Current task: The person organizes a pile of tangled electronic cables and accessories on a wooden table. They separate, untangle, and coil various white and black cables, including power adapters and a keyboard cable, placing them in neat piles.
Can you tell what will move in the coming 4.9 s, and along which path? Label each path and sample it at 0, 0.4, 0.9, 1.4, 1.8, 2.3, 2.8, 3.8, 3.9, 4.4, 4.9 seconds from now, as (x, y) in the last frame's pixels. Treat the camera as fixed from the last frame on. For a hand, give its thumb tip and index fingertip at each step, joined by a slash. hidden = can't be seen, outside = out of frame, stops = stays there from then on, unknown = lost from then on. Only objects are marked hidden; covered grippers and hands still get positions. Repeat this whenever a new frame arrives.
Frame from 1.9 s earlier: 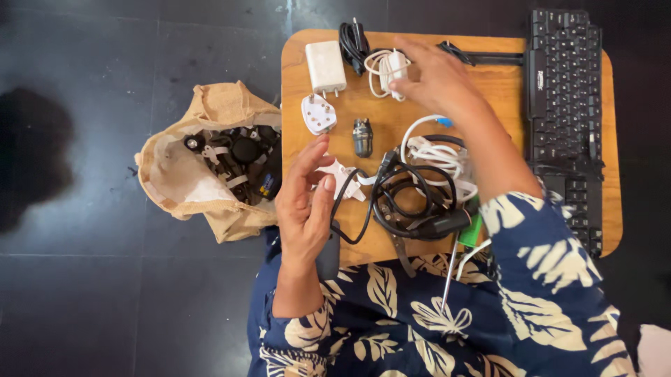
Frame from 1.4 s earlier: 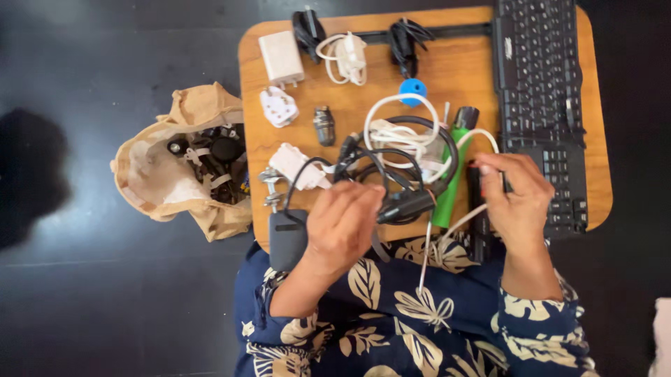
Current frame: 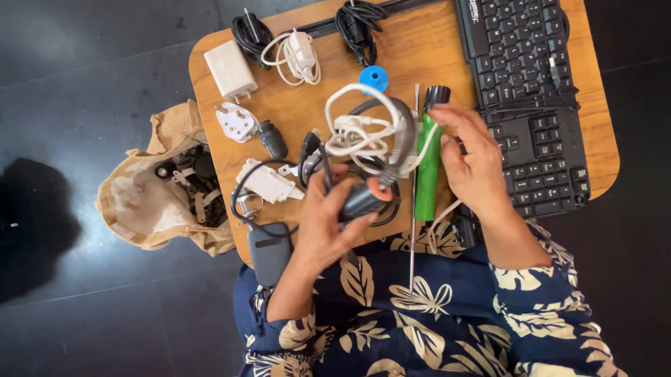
black cable lock with orange ring: (380, 162) (353, 168) (330, 180) (248, 145) (230, 160) (363, 183) (235, 155) (290, 197) (326, 210) (437, 218) (452, 224)
black HDMI cable: (320, 178) (320, 178) (351, 207) (351, 196) (356, 198) (333, 188) (352, 191) (361, 196) (374, 182) (350, 191) (338, 199)
coiled white power cable: (365, 131) (368, 148) (370, 160) (376, 128) stops
white plastic pipe clamp: hidden hidden hidden (307, 186) (307, 186) (308, 160) (310, 161) (331, 171) (335, 166) (335, 165) (348, 173)
left hand: (374, 218)/(357, 183) (361, 223)/(328, 188) (333, 217)/(297, 194) (242, 223)/(234, 192) (222, 242)/(224, 204) (338, 246)/(312, 209) (250, 242)/(231, 199) (295, 258)/(266, 213) (318, 250)/(285, 216) (376, 249)/(387, 239) (388, 260)/(412, 257)
right hand: (445, 138)/(435, 117) (387, 183)/(393, 148) (388, 186)/(390, 152) (412, 155)/(409, 132) (439, 161)/(430, 155) (399, 200)/(384, 183) (419, 196)/(404, 182) (413, 222)/(380, 199) (403, 201)/(383, 190) (404, 202)/(396, 172) (391, 204)/(362, 179)

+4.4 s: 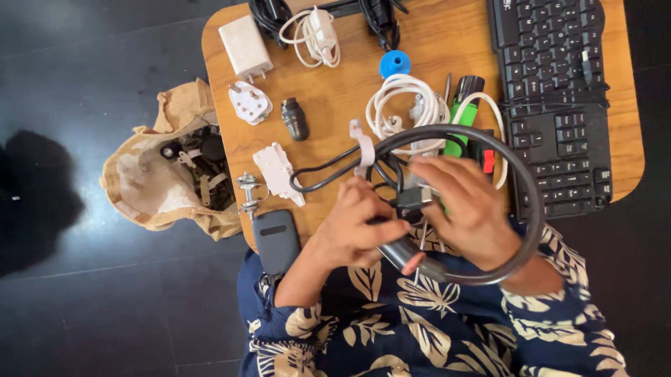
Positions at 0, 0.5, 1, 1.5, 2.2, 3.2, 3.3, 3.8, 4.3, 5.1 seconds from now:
black cable lock with orange ring: (456, 209) (472, 216) (483, 218) (356, 166) (216, 158) (369, 208) (359, 181) (339, 134) (324, 138) (350, 91)
black HDMI cable: (372, 176) (358, 184) (367, 182) (395, 160) (488, 121) (465, 87) stops
white plastic pipe clamp: (363, 147) (376, 156) (408, 182) (403, 190) (395, 200) stops
left hand: (392, 238)/(406, 229) (403, 249)/(431, 249) (405, 247)/(438, 247) (367, 203)/(348, 175) (191, 226)/(234, 189) (346, 232)/(365, 200) (350, 218)/(376, 212) (350, 197)/(307, 149) (286, 177)/(258, 153) (222, 202)/(233, 160)
right hand: (426, 191)/(422, 158) (412, 192)/(385, 163) (401, 201)/(386, 158) (425, 158)/(428, 143) (553, 89)/(559, 77) (388, 248)/(396, 218) (372, 248)/(384, 220) (349, 211)/(354, 188) (332, 233)/(354, 234) (458, 212)/(464, 174)

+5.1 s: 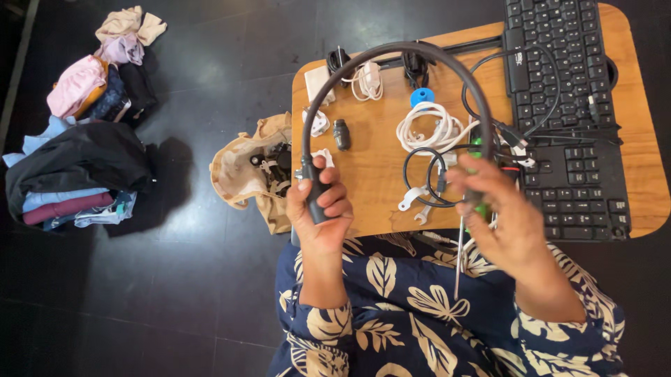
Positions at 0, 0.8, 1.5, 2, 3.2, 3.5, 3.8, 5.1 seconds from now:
black cable lock with orange ring: (393, 120) (369, 175) (352, 191) (377, 170) outside outside outside (503, 64)
left hand: (304, 185)/(317, 163) (330, 163)/(322, 152) (362, 184)/(344, 173) (364, 175)/(354, 163) (442, 163)/(424, 120) (455, 166)/(445, 132) (451, 168)/(442, 138) (418, 144)/(417, 137)
right hand: (467, 209)/(472, 181) (384, 233)/(401, 226) (390, 219)/(387, 232) (382, 218)/(395, 213) outside outside outside (487, 195)/(484, 181)

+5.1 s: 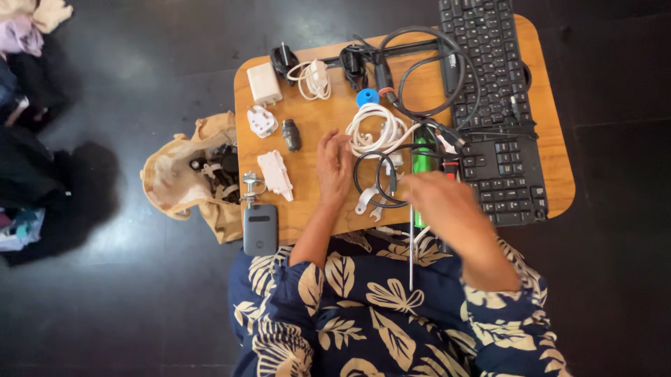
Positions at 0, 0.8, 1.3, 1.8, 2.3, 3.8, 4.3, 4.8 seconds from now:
black and red flashlight: (451, 170) (443, 200) (539, 236) (369, 170) (350, 177) (307, 177) (324, 199) (320, 183)
dark gray pocket device: (260, 229) (260, 229) (260, 229) (260, 229) (260, 229) (258, 213) (323, 124) (315, 117)
left hand: (347, 144)/(346, 138) (347, 147)/(347, 139) (350, 154)/(349, 142) (312, 161)/(329, 144) (330, 175)/(328, 161) (290, 226)/(246, 189) (349, 131)/(318, 112) (374, 156)/(356, 129)
right hand: (407, 191)/(404, 179) (431, 238)/(458, 202) (557, 266)/(569, 247) (407, 171)/(410, 151) (393, 191)/(398, 168) (337, 219)/(335, 193) (345, 224)/(343, 196) (417, 174)/(424, 154)

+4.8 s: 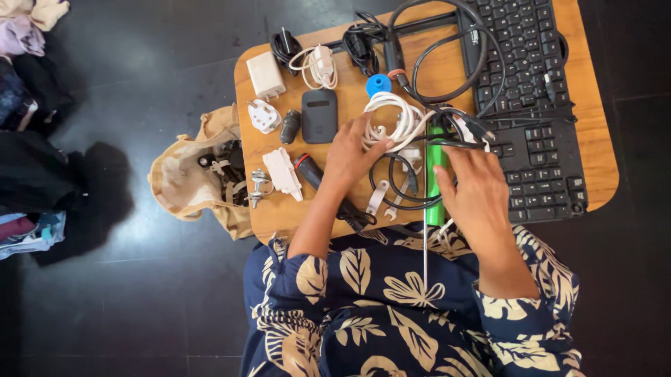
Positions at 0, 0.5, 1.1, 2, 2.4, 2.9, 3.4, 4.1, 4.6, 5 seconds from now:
black HDMI cable: (440, 126) (441, 129) (463, 147) (489, 145) (553, 141) (647, 132) (486, 115) (434, 159) (398, 130) (404, 126)
coiled white power cable: (392, 120) (388, 123) (327, 122) (331, 133) (267, 122) (252, 125) (308, 125) (263, 134) stops
white plastic pipe clamp: (377, 197) (377, 197) (377, 197) (377, 197) (461, 197) (572, 163) hidden hidden hidden hidden
left hand: (388, 144)/(367, 114) (367, 144)/(357, 124) (303, 143)/(288, 108) (325, 145)/(312, 126) (247, 142)/(225, 136) (229, 139)/(213, 136) (311, 141)/(301, 119) (380, 180)/(369, 157) (374, 183)/(367, 155) (344, 194)/(370, 183)
right hand: (437, 168)/(445, 146) (441, 158)/(457, 119) (505, 128)/(516, 107) (516, 132)/(514, 128) (578, 122)/(567, 125) (608, 119)/(609, 103) (527, 112)/(524, 98) (450, 169)/(437, 158) (455, 163)/(437, 149) (441, 150)/(440, 128)

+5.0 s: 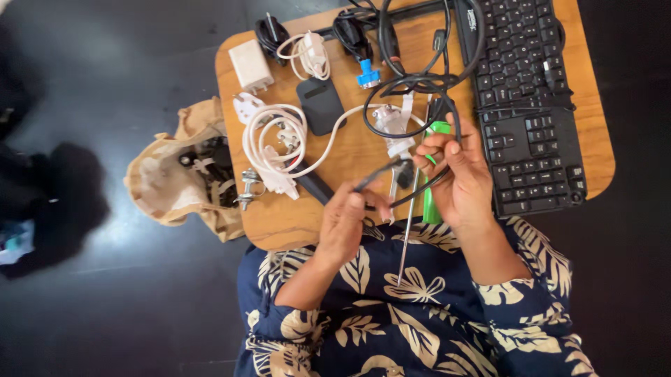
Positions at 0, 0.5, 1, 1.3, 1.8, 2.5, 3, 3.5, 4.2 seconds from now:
black HDMI cable: (411, 120) (381, 114) (362, 130) (360, 121) (373, 125) (370, 141) (328, 189) (341, 217) (378, 206)
left hand: (354, 199)/(379, 184) (333, 157)/(350, 140) (326, 157)/(331, 153) (335, 150)/(338, 132) (347, 186)/(341, 165) (235, 234)/(252, 208) (264, 262)/(270, 236) (278, 254)/(277, 227) (344, 209)/(329, 196)
right hand: (453, 145)/(450, 121) (389, 173)/(392, 129) (376, 164)/(378, 151) (369, 180)/(348, 163) (401, 139)/(401, 125) (439, 110)/(434, 102) (399, 121)/(391, 105) (390, 189)/(376, 168) (431, 178)/(424, 152)

